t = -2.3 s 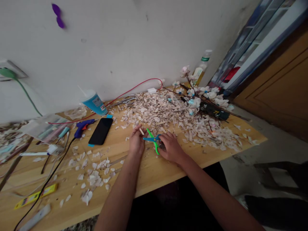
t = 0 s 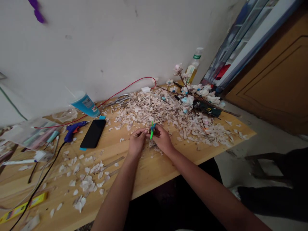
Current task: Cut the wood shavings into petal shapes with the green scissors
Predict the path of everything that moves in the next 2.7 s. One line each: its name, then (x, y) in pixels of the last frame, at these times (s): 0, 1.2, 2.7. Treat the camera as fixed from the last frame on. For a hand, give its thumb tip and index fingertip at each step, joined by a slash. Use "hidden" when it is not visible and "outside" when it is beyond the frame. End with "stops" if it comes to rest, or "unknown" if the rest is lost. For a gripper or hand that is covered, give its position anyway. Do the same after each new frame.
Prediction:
green and blue scissors: (153, 129) (160, 124) (174, 199)
pale wood shaving: (147, 134) (149, 131) (168, 185)
left hand: (148, 130)/(149, 130) (153, 134)/(149, 125) (149, 142)/(150, 136)
right hand: (148, 134)/(151, 130) (154, 130)/(157, 126) (178, 190)/(173, 188)

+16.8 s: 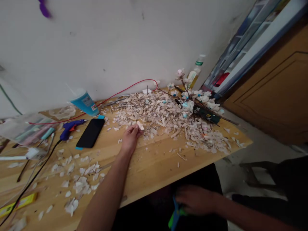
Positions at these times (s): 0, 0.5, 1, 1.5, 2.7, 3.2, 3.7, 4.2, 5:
green and blue scissors: (175, 215) (157, 121) (158, 123) (156, 124) (150, 129) (151, 128) (153, 125) (155, 123) (151, 127)
pale wood shaving: (140, 126) (145, 129) (150, 129) (146, 129) (142, 128) (142, 129) (143, 130) (145, 132) (145, 128)
left hand: (139, 126)/(139, 127) (144, 130)/(142, 129) (150, 134)/(149, 128) (146, 129)/(146, 129) (144, 128)/(141, 127) (144, 128)/(142, 130) (145, 129)/(142, 126) (144, 129)/(141, 129) (143, 127)/(143, 128)
right hand: (180, 216)/(177, 207) (148, 127)/(150, 122) (151, 129)/(152, 124) (149, 130)/(151, 125) (145, 137)/(147, 126) (145, 135)/(147, 125) (146, 131)/(149, 124) (149, 129)/(152, 123) (147, 132)/(149, 125)

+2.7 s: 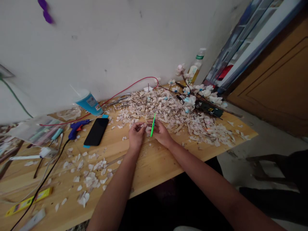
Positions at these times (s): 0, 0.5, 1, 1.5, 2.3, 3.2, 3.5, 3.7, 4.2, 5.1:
green and blue scissors: (153, 125) (154, 124) (155, 121) (157, 120) (154, 123) (158, 120) (160, 119) (148, 124) (143, 128) (145, 126)
pale wood shaving: (145, 125) (145, 126) (146, 127) (148, 128) (148, 125) (146, 126) (142, 124) (136, 124) (136, 126) (137, 123)
left hand: (147, 125)/(143, 124) (147, 125)/(145, 127) (148, 126)/(144, 123) (146, 125)/(144, 125) (146, 124)/(146, 125) (150, 127)/(148, 125) (145, 124)/(143, 125) (137, 122)/(134, 124) (139, 123)/(136, 124) (141, 123)/(138, 124)
right hand: (148, 133)/(150, 122) (148, 132)/(150, 122) (149, 128)/(152, 121) (152, 125)/(154, 119) (150, 128)/(152, 122) (152, 125)/(156, 120) (154, 126)/(156, 120) (149, 133)/(150, 125) (148, 135)/(147, 131) (149, 133)/(149, 131)

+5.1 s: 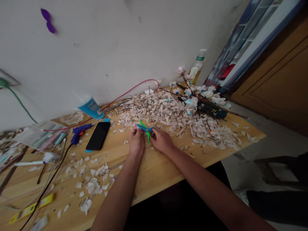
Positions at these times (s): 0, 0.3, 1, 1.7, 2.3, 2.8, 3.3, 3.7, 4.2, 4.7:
green and blue scissors: (146, 130) (146, 130) (146, 132) (146, 135) (149, 135) (151, 135) (153, 136) (155, 135) (156, 136) (160, 136)
pale wood shaving: (139, 127) (138, 128) (138, 129) (139, 129) (141, 129) (144, 130) (146, 131) (147, 132) (147, 132) (151, 133)
left hand: (142, 127)/(140, 128) (139, 126)/(139, 127) (141, 127)/(140, 129) (141, 128)/(141, 128) (146, 129)/(146, 130) (148, 130)/(147, 132) (150, 131)/(149, 132) (151, 131)/(151, 132) (152, 131)/(152, 133) (155, 133)/(154, 134)
right hand: (151, 137)/(151, 134) (152, 135)/(152, 134) (150, 140)/(152, 138) (145, 141)/(149, 144) (150, 143)/(153, 144) (153, 144)/(155, 145) (155, 144)/(156, 145) (157, 143)/(158, 143) (158, 144)/(160, 144) (162, 144)/(164, 144)

